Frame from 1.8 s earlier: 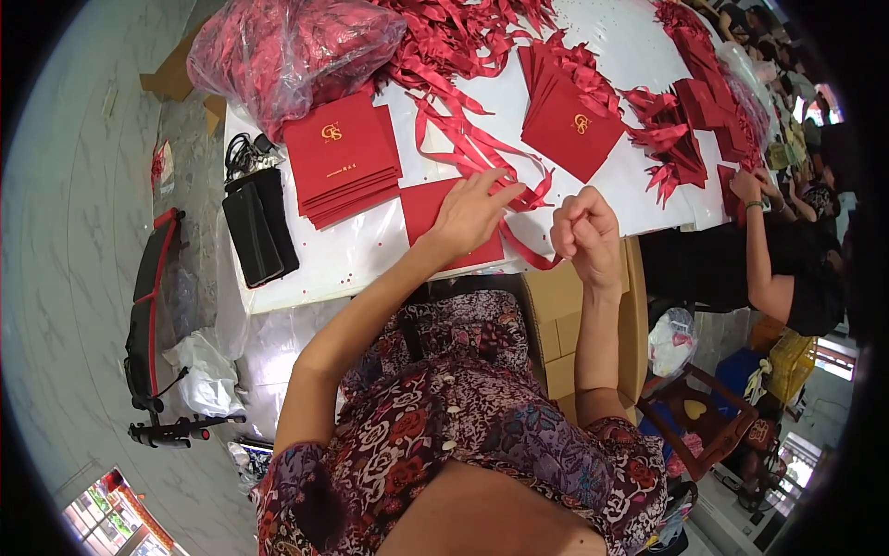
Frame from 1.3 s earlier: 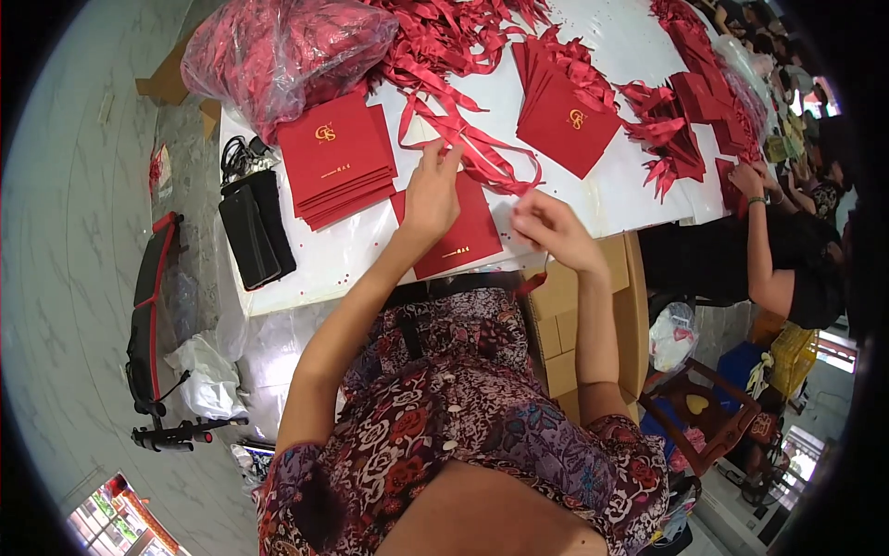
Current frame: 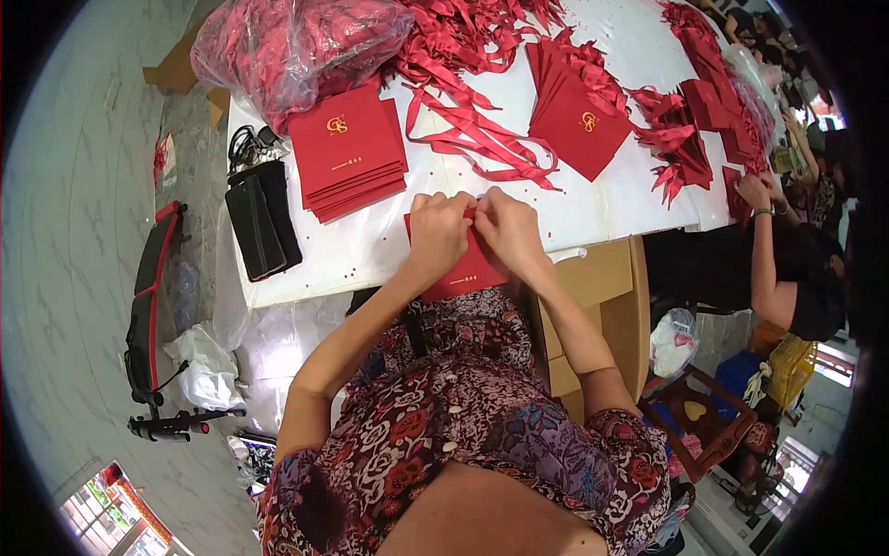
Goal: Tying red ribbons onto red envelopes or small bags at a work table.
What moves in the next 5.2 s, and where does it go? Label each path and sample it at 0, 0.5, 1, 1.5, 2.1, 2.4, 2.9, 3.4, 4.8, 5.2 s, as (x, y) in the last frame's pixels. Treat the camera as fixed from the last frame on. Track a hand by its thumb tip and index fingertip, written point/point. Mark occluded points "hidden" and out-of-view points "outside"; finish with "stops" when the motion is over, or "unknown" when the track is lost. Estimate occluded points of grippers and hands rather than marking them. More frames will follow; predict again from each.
red paper gift bag: (464, 259) (453, 257) (457, 259) (462, 254) (441, 268) (447, 266) (475, 263) (477, 264) (485, 264) (484, 268)
red satin ribbon: (475, 211) (484, 248) (484, 228) (490, 223) (468, 255) (471, 249) (494, 202) stops
left hand: (466, 220)/(468, 205) (471, 237)/(474, 226) (472, 228)/(462, 216) (465, 208)/(464, 201) (456, 207)/(459, 211) (457, 228)/(452, 203) (460, 249)/(445, 208) (459, 242)/(460, 215) (462, 236)/(462, 221) (466, 231)/(462, 222)
right hand: (477, 215)/(486, 207) (479, 218)/(479, 225) (501, 195)/(505, 199) (496, 226)/(491, 215) (479, 213)/(475, 205) (477, 210)/(475, 207) (477, 232)/(484, 231) (481, 226)/(489, 224) (472, 237)/(481, 236) (478, 238)/(481, 231)

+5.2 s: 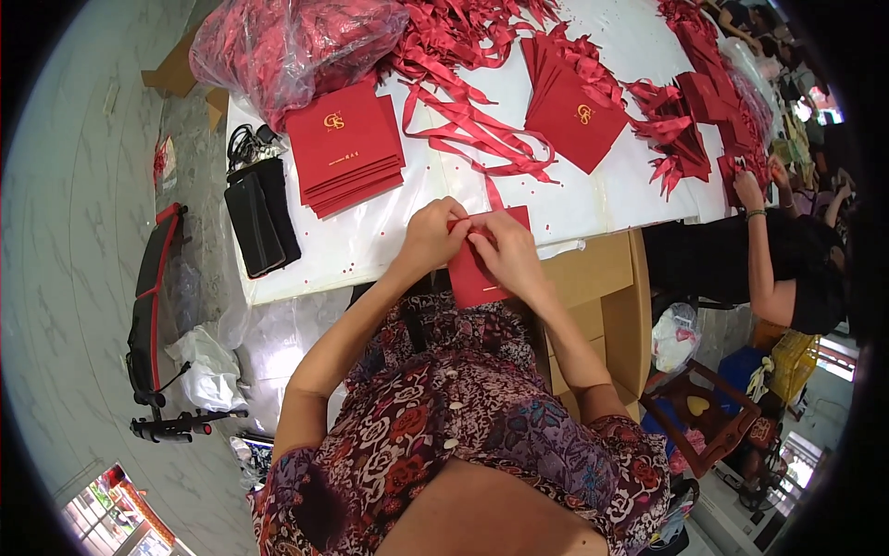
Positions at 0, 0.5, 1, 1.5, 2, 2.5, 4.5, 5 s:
red paper gift bag: (483, 261) (483, 266) (466, 259) (464, 265) (464, 267) (484, 241) (437, 225) (446, 230)
red satin ribbon: (490, 199) (486, 267) (477, 258) (478, 246) (481, 260) (533, 187) (476, 171) (476, 171)
left hand: (466, 225)/(461, 216) (470, 251)/(471, 243) (455, 226)/(450, 220) (459, 196)/(444, 193) (467, 199)/(460, 193) (462, 258)/(465, 230) (471, 197)/(480, 199) (454, 200)/(443, 183)
right hand: (477, 232)/(480, 225) (478, 241)/(475, 241) (488, 185)/(492, 189) (479, 186)/(494, 187) (474, 195)/(474, 195) (552, 160)/(543, 161) (490, 188)/(492, 189) (481, 195)/(483, 188)

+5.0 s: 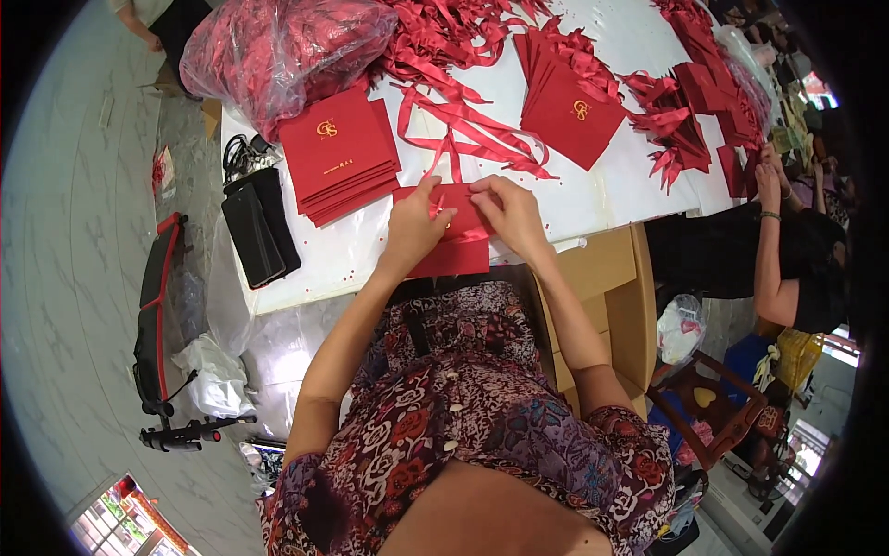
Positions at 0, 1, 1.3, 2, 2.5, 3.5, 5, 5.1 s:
red paper gift bag: (444, 234) (458, 252) (454, 249) (452, 246) (460, 241) (458, 248) (474, 246) (475, 247)
red satin ribbon: (467, 235) (473, 246) (488, 238) (479, 235) (477, 217) (496, 180) (449, 218) (449, 219)
left hand: (452, 203)/(440, 186) (462, 218)/(467, 200) (466, 221)/(471, 207) (467, 213)/(465, 202) (457, 196)/(459, 184) (436, 220)/(433, 202) (439, 218)/(443, 210) (440, 216)/(444, 208)
right hand: (478, 196)/(480, 190) (472, 214)/(482, 205) (486, 206)/(490, 205) (474, 197)/(477, 201) (507, 160)/(505, 162) (453, 213)/(460, 208) (450, 222)/(458, 217) (450, 221)/(459, 215)

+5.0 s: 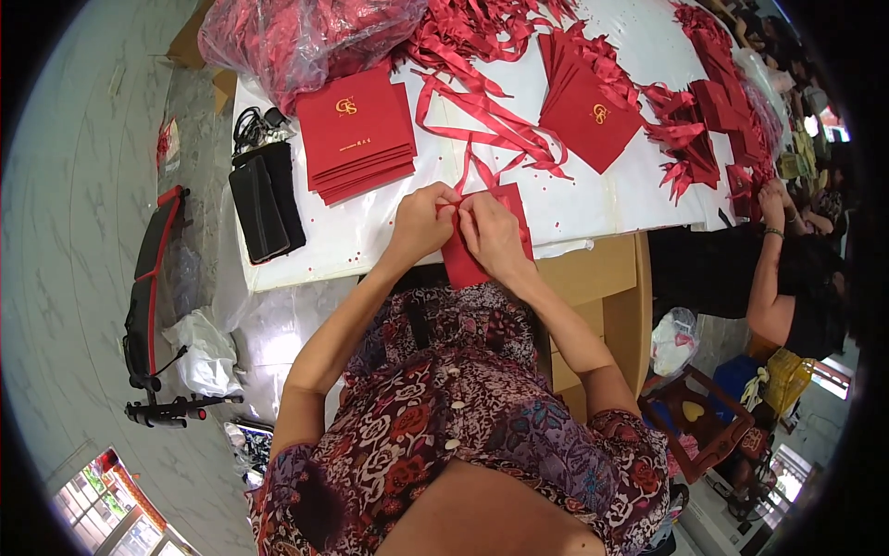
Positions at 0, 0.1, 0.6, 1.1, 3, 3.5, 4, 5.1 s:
red paper gift bag: (483, 238) (484, 239) (479, 248) (473, 249) (502, 211) (612, 147) (590, 123) (592, 127)
red paper gift bag: (350, 121) (350, 121) (350, 121) (350, 121) (350, 121) (350, 121) (350, 121) (461, 216)
red satin ribbon: (460, 208) (460, 209) (485, 246) (484, 243) (515, 171) (573, 128) (616, 98) hidden
bunch of loose red ribbons: (492, 122) (492, 122) (492, 122) (492, 122) (492, 122) (474, 113) (460, 131) (465, 133)
left hand: (449, 207)/(454, 200) (450, 206)/(455, 198) (464, 217)/(462, 205) (461, 218)/(461, 211) (491, 198)/(479, 161) (548, 167)/(551, 133) (491, 190)/(513, 169) (462, 262)/(481, 242)
right hand: (461, 212)/(469, 208) (461, 212)/(470, 206) (477, 200)/(477, 202) (460, 190)/(457, 195) (553, 165)/(561, 149) (638, 160)/(645, 156) (588, 133)/(625, 133) (528, 209)/(529, 202)

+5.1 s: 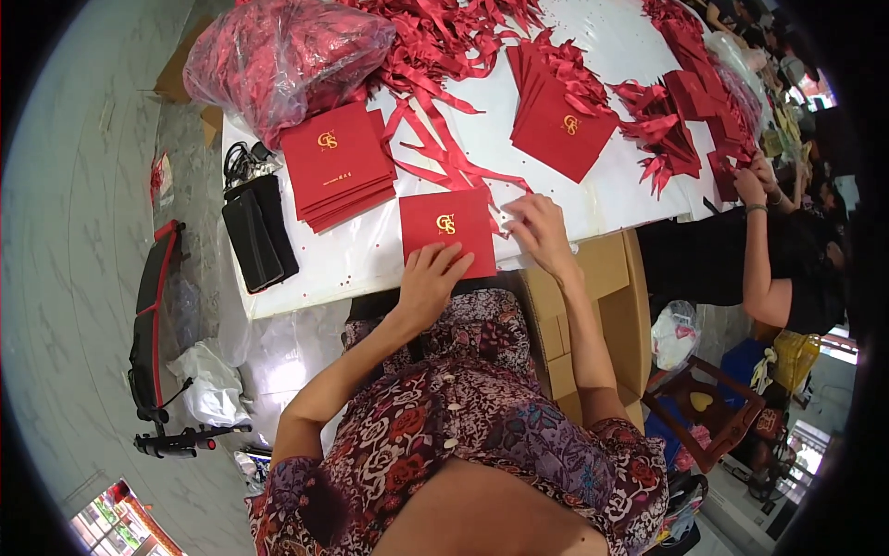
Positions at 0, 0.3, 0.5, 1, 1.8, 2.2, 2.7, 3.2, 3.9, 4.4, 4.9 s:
red paper gift bag: (447, 234) (446, 239) (451, 239) (457, 254) (456, 257) (446, 255) (453, 260) (451, 243) (446, 238) (450, 241) (465, 247)
red satin ribbon: (511, 182) (526, 191) (529, 193) (504, 197) (475, 211) (484, 234) (500, 234) (517, 219) (463, 225) (488, 197) (512, 215)
left hand: (452, 278)/(469, 257) (456, 268)/(461, 245) (456, 230)/(449, 192) (466, 233)/(465, 207) (461, 226)/(468, 210) (459, 233)/(467, 221) (478, 239)/(470, 230) (468, 201)/(460, 188) (455, 232)/(454, 232) (434, 236)/(411, 203) (446, 227)/(439, 201)
right hand: (512, 220)/(512, 214) (525, 234)/(520, 222) (524, 241)/(522, 229) (481, 221)/(491, 224) (473, 222)/(482, 224) (478, 220)/(482, 228) (490, 171)/(490, 176) (513, 214)/(524, 219) (471, 225)/(476, 202) (455, 220)/(459, 215) (456, 218)/(460, 211)

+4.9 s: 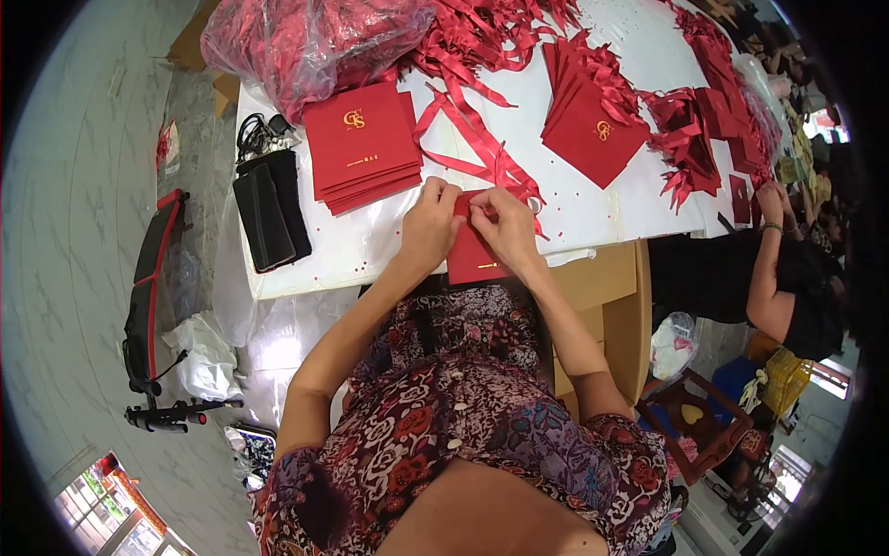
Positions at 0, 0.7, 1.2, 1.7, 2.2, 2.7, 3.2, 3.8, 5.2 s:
red paper gift bag: (481, 240) (499, 238) (486, 248) (481, 251) (488, 255) (490, 249) (495, 249) (493, 215) (459, 234)
red satin ribbon: (532, 213) (533, 213) (475, 226) (494, 242) (494, 234) (493, 233) (496, 233) (520, 214) hidden
left hand: (464, 219)/(459, 192) (465, 216)/(462, 208) (469, 216)/(465, 204) (472, 214)/(465, 208) (475, 194)/(462, 180) (468, 180)/(465, 182) (467, 182)/(466, 183) (473, 213)/(463, 183) (514, 206)/(516, 205)
right hand: (475, 210)/(479, 204) (472, 217)/(481, 214) (481, 199)/(483, 200) (473, 174)/(478, 182) (491, 171)/(507, 173) (509, 172)/(515, 170) (502, 163)/(515, 165) (540, 149)/(532, 153) (522, 208)/(518, 199)

